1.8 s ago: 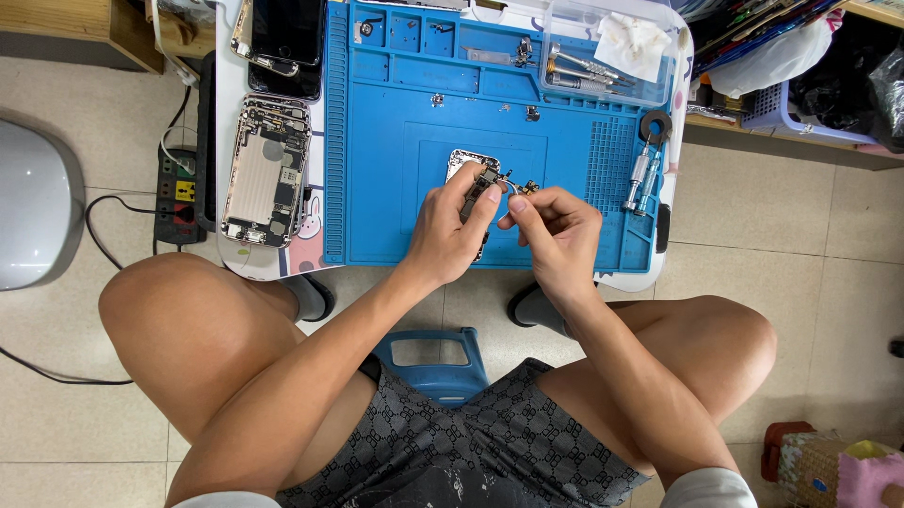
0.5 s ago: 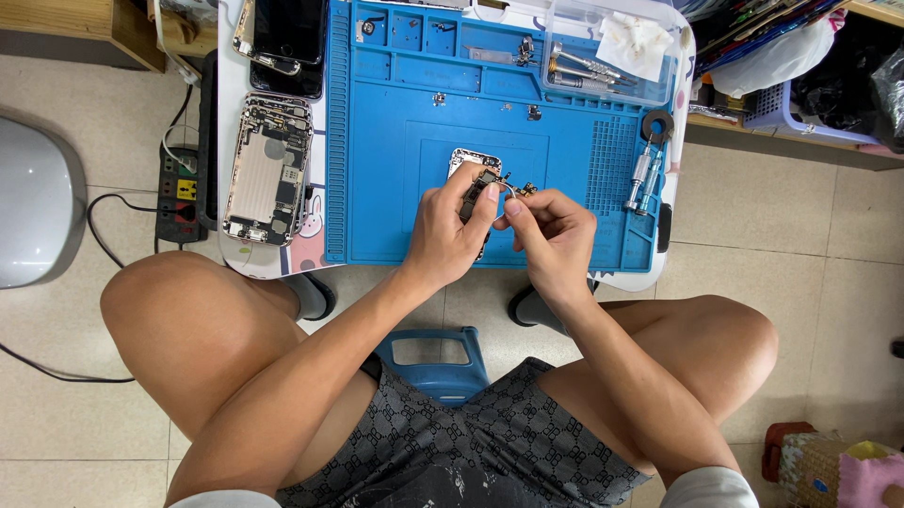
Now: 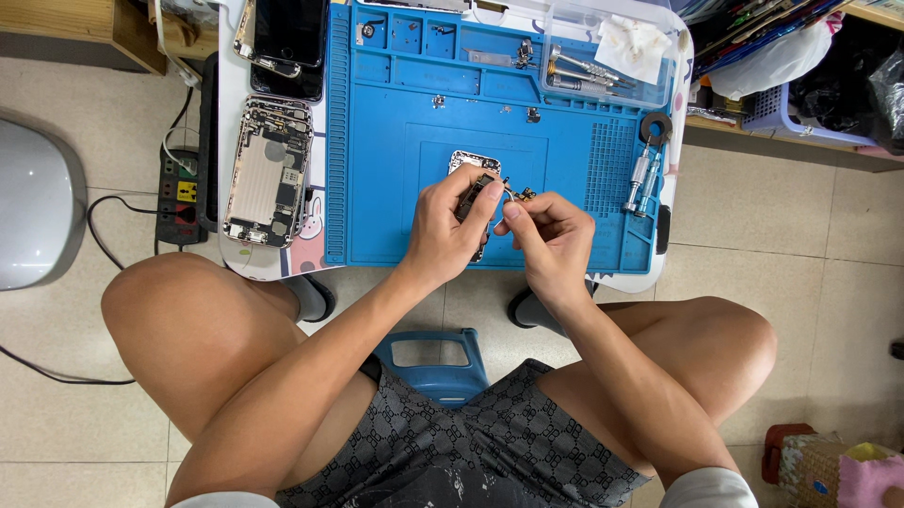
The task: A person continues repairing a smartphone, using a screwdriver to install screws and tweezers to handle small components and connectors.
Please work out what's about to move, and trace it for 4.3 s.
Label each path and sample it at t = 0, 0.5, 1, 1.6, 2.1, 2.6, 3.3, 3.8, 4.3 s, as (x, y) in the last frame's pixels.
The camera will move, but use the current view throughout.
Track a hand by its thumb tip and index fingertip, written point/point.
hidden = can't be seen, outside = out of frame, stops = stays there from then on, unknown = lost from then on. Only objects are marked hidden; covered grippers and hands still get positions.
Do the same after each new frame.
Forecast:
phone logic board: (476, 196) (470, 197) (479, 191) (479, 193) (478, 198) (471, 192) (412, 156) (429, 161) (426, 158)
curved metal tweezers: (516, 206) (514, 206) (527, 197) (524, 200) (523, 200) (541, 182) hidden hidden hidden
left hand: (495, 186)/(503, 195) (493, 184)/(502, 197) (503, 190)/(511, 180) (501, 189)/(506, 184) (504, 192)/(509, 194) (490, 177)/(502, 178) (408, 116)/(431, 118) (427, 129)/(448, 131) (425, 132)/(446, 135)
right hand: (507, 204)/(504, 213) (503, 204)/(503, 217) (518, 195)/(513, 201) (515, 199)/(512, 195) (516, 197)/(511, 200) (535, 185)/(527, 183) outside/(580, 501) outside/(507, 469) outside/(549, 469)

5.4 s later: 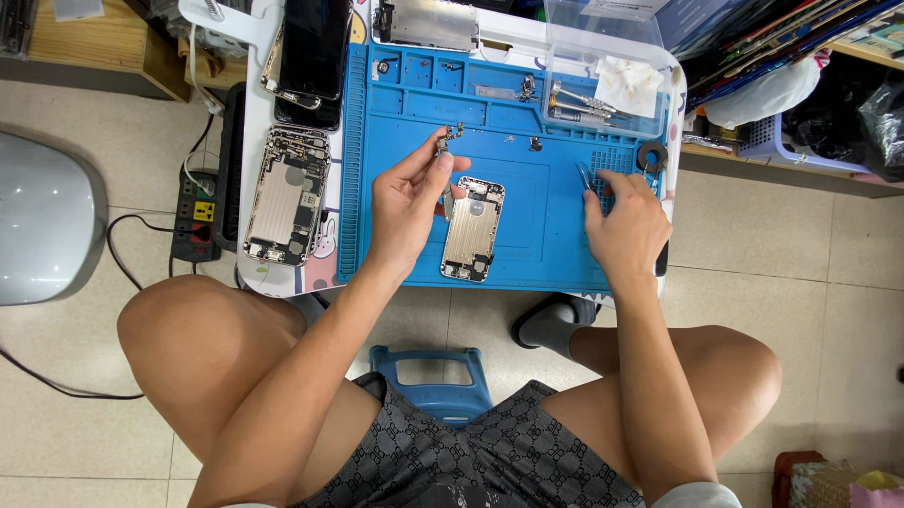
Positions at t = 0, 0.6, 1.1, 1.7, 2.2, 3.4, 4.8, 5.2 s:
phone logic board: (445, 176) (487, 226) (517, 210) (491, 224) stops
left hand: (448, 161)/(445, 133) (502, 229)/(503, 189) (501, 235)/(497, 192) (463, 273)/(470, 238) (463, 272)/(470, 241) (468, 272)/(474, 226) (489, 233)/(480, 195) (481, 207)/(478, 196)
right hand: (592, 190)/(601, 177) (511, 217)/(510, 202) (535, 184)/(531, 178) (508, 186)/(504, 182) (504, 193)/(498, 188) (498, 196)/(495, 189) (602, 210)/(610, 202) (601, 193)/(606, 188)

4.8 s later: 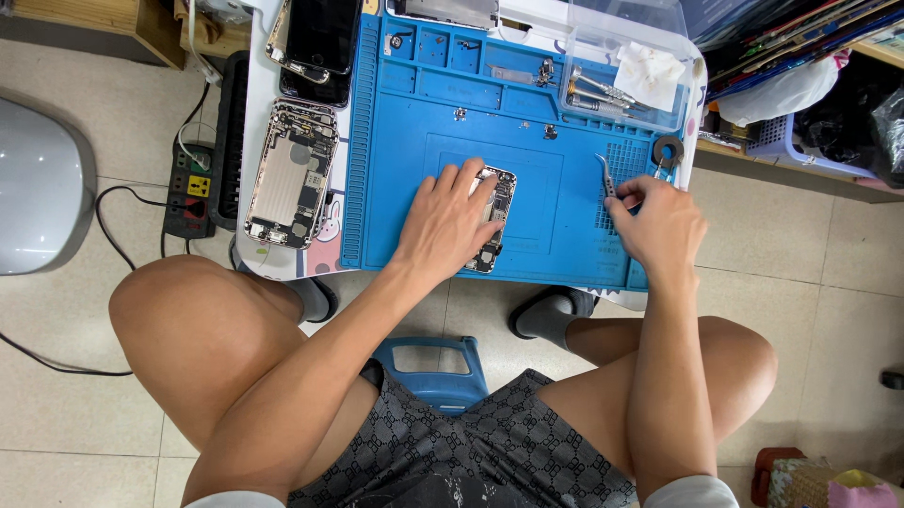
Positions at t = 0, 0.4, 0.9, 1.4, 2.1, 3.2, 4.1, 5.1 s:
curved metal tweezers: (610, 189) (611, 177) (568, 138) (563, 136) (563, 138) (544, 186) stops
left hand: (498, 222)/(490, 183) (491, 195)/(488, 183) (487, 184)/(485, 184) stops
right hand: (613, 204)/(622, 195) (614, 186)/(620, 181) (574, 141)/(570, 130) (568, 140)/(563, 133) (570, 142)/(564, 135) (547, 186)/(541, 182) stops

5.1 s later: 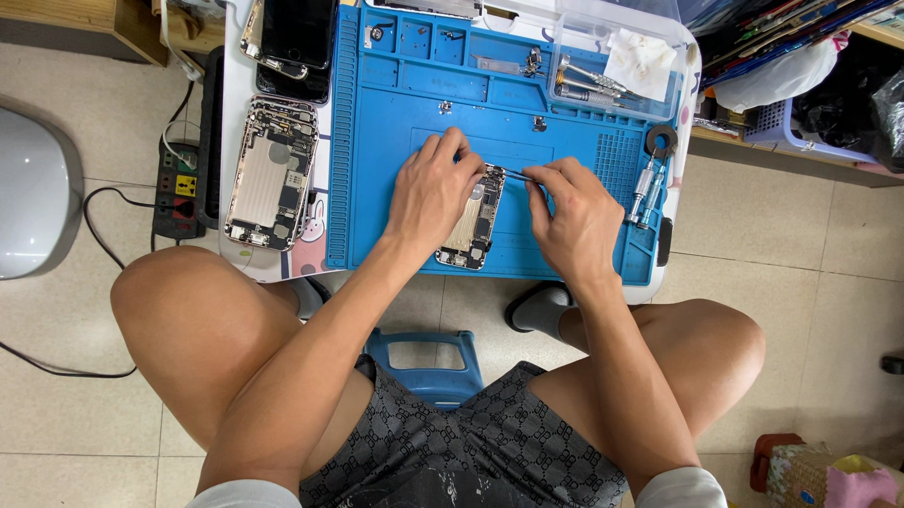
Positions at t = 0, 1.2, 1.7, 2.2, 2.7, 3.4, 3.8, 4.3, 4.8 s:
left hand: (476, 175)/(475, 176) (489, 217)/(480, 176) (490, 220)/(487, 180) (489, 222)/(491, 183) (489, 221)/(491, 182) (489, 221)/(491, 182) (488, 221)/(491, 182) (490, 225)/(491, 184) (488, 208)/(489, 175)

